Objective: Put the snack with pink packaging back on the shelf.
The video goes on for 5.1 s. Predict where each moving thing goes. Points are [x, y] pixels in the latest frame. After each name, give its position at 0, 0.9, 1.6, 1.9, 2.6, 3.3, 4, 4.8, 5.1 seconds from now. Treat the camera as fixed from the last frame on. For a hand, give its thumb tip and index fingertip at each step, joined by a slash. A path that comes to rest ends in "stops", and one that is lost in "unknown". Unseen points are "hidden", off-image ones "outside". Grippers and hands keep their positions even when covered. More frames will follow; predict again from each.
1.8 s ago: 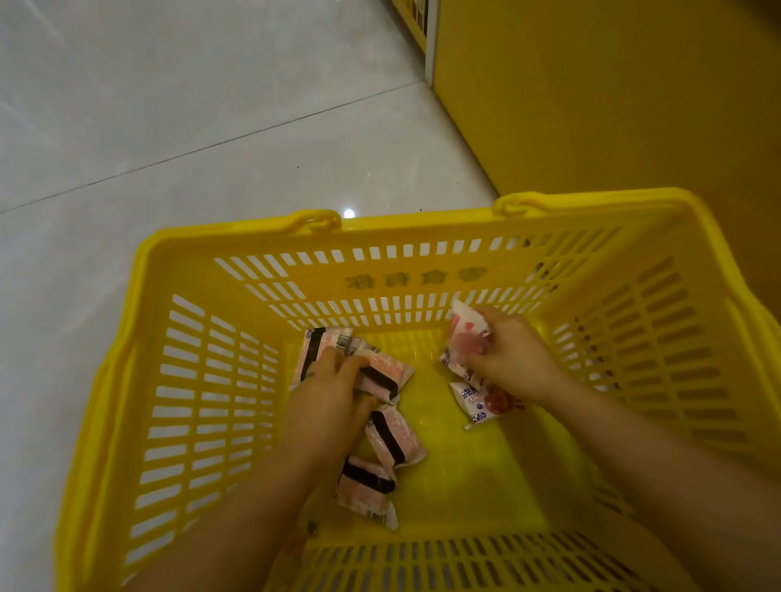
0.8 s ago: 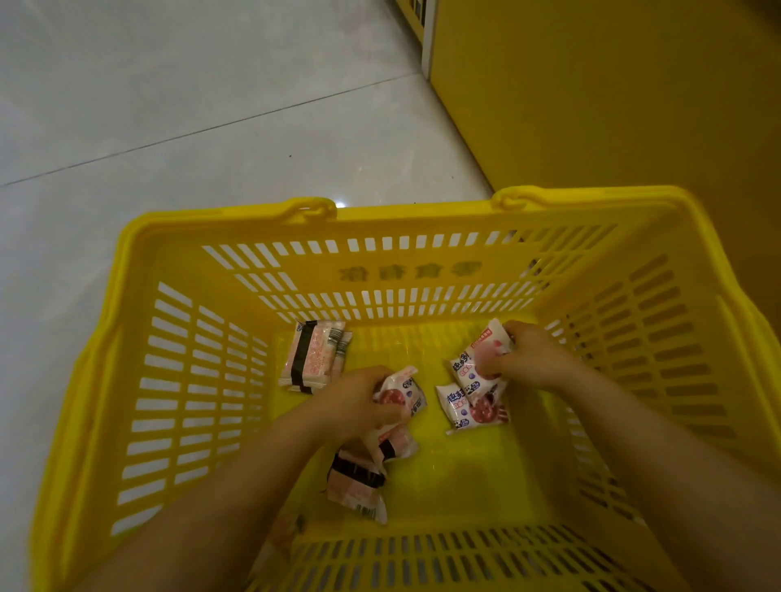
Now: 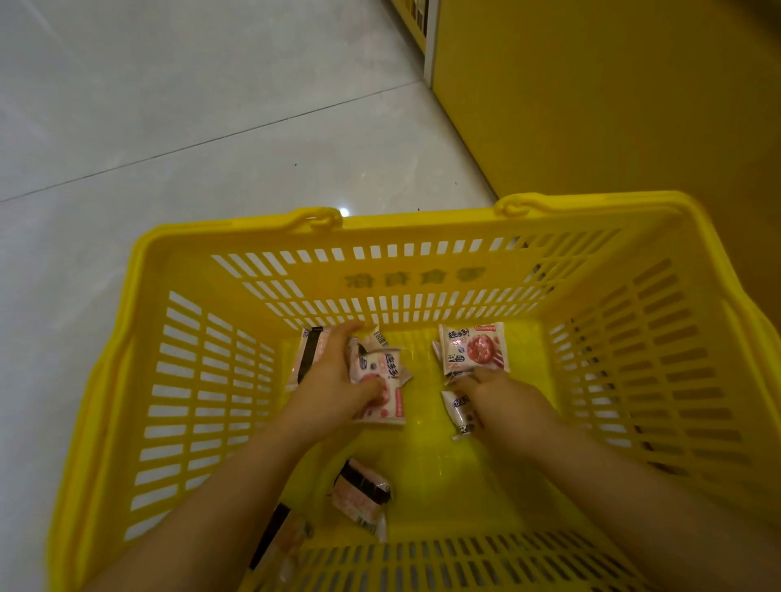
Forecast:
pink snack packet bunch: [473, 348] [473, 348] [473, 348] [473, 348] [473, 348] [462, 354] [464, 367] [465, 354] [471, 352]
pink snack packet: [463, 410] [477, 400] [483, 443] [451, 426] [451, 431] [473, 356] [465, 400] hidden hidden
pink snack packet: [379, 386] [398, 462] [398, 462] [398, 462] [402, 468] [364, 359] [395, 361] [388, 365] [394, 351]
pink snack packet: [381, 345] [389, 381] [398, 428] [388, 397] hidden hidden hidden [405, 396] [405, 397]
left hand: [382, 378]/[371, 333] [364, 366]/[384, 337] [386, 449]/[398, 394] [404, 411]/[383, 381] [392, 478]/[405, 420] [364, 370]/[343, 350] [403, 372]/[388, 367] [390, 366]/[386, 368] [399, 350]/[392, 351]
right hand: [465, 421]/[448, 377] [475, 403]/[485, 390] [472, 444]/[482, 431] [439, 425]/[432, 411] [453, 443]/[425, 390] [474, 380]/[472, 347] [459, 424]/[461, 388] [456, 392]/[448, 322] [450, 380]/[465, 314]

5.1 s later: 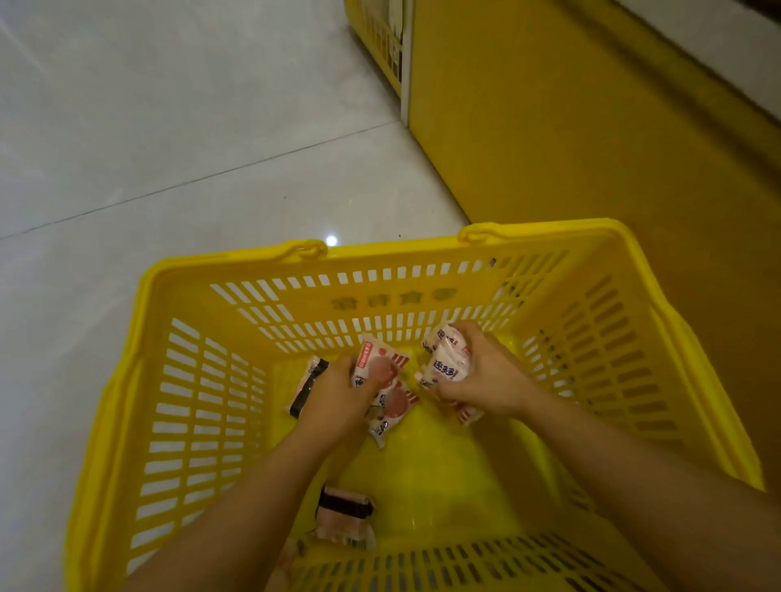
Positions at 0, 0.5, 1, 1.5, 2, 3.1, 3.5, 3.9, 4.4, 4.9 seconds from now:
pink snack packet bunch: [449, 364] outside hidden hidden hidden hidden hidden hidden hidden hidden
pink snack packet: [377, 364] [580, 169] hidden hidden hidden hidden hidden hidden hidden hidden
left hand: [383, 364]/[377, 367] [594, 197]/[588, 189] unknown
right hand: [431, 391]/[443, 330] [729, 321]/outside unknown

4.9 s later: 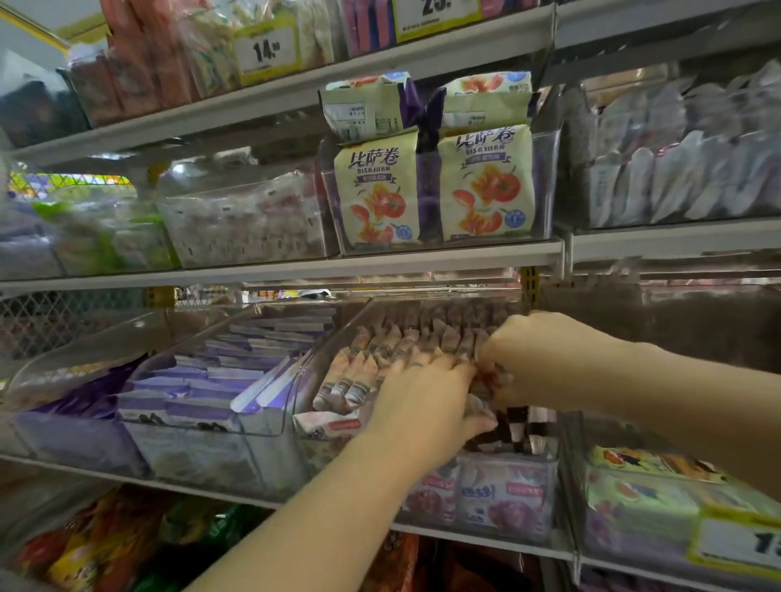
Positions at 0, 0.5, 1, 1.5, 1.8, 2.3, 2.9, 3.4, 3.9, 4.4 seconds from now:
pink snack packet: [330, 430] [330, 430] [330, 430] [347, 438] [336, 445] [321, 455] hidden hidden hidden hidden
left hand: [496, 410]/[478, 355] [479, 397]/[483, 358] [397, 388]/[397, 352] [317, 425]/[351, 393] [314, 416]/[330, 402] outside outside outside outside outside
right hand: [478, 393]/[478, 373] [498, 389]/[493, 381] [412, 412]/[384, 354] [343, 417]/[333, 393] [331, 417]/[337, 403] outside outside outside outside outside

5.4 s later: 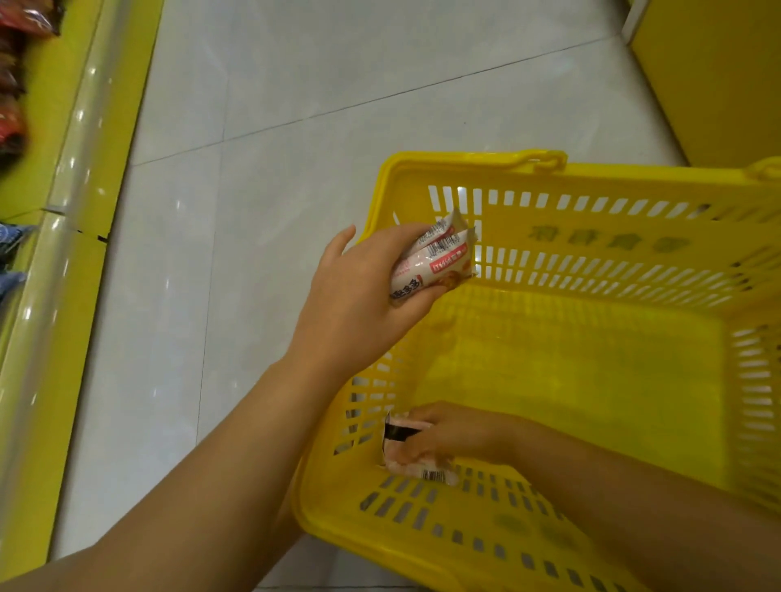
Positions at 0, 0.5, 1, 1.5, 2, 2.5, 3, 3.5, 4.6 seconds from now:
stack of pink snack packets: [432, 259] [468, 266] [504, 323] [495, 325] [500, 322] [499, 319] [497, 318] [498, 317] [515, 312]
pink snack packet: [506, 365] [518, 329] [618, 327] [622, 339] [642, 351] [670, 366] [581, 392] [560, 407] [596, 323]
pink snack packet: [412, 446] [500, 357] [564, 389] [577, 400] [577, 400] [577, 400] [580, 407] [559, 416] [589, 330]
left hand: [448, 283]/[433, 225] [482, 288]/[463, 233] [514, 329]/[495, 299] [500, 330]/[484, 302] [509, 329]/[490, 298] [508, 325]/[488, 294] [506, 323]/[488, 290] [507, 323]/[491, 292] [527, 320]/[511, 288]
right hand: [393, 459]/[387, 450] [479, 367]/[491, 362] [563, 388]/[561, 372] [610, 354]/[621, 323] [624, 347]/[650, 339] [649, 361]/[669, 350] [584, 393]/[592, 374] [572, 425]/[579, 388] [587, 336]/[593, 314]

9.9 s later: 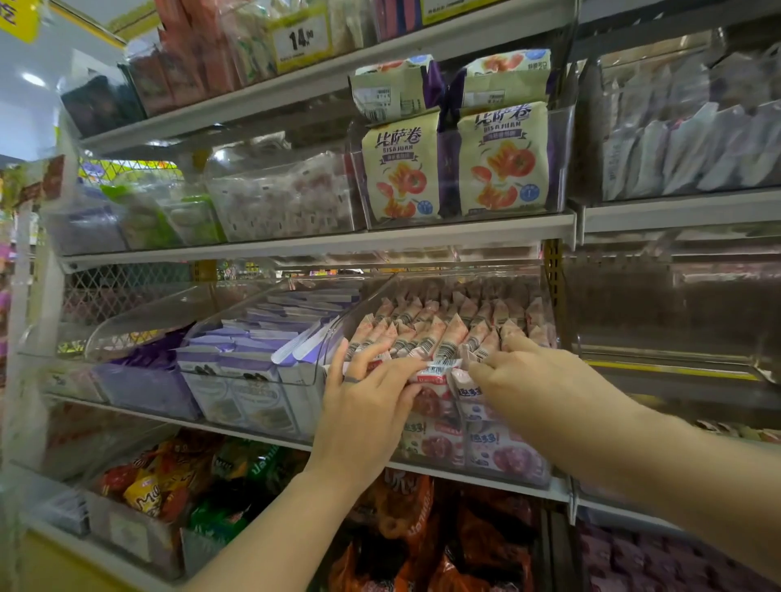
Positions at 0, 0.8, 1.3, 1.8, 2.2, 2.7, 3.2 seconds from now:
stack of pink snack packets: [488, 393] [524, 382] [517, 386] [521, 401] [507, 403] [485, 406] [485, 406]
left hand: [414, 389]/[419, 362] [519, 384]/[517, 361] [512, 384]/[513, 342] [503, 390]/[503, 371] [404, 362]/[408, 332] [360, 365]/[381, 348] [329, 397]/[367, 371]
right hand: [511, 382]/[468, 363] [512, 363]/[499, 350] [523, 365]/[510, 365] [536, 398]/[543, 396] [515, 385]/[525, 382] [496, 391]/[447, 352] [508, 416]/[493, 376]

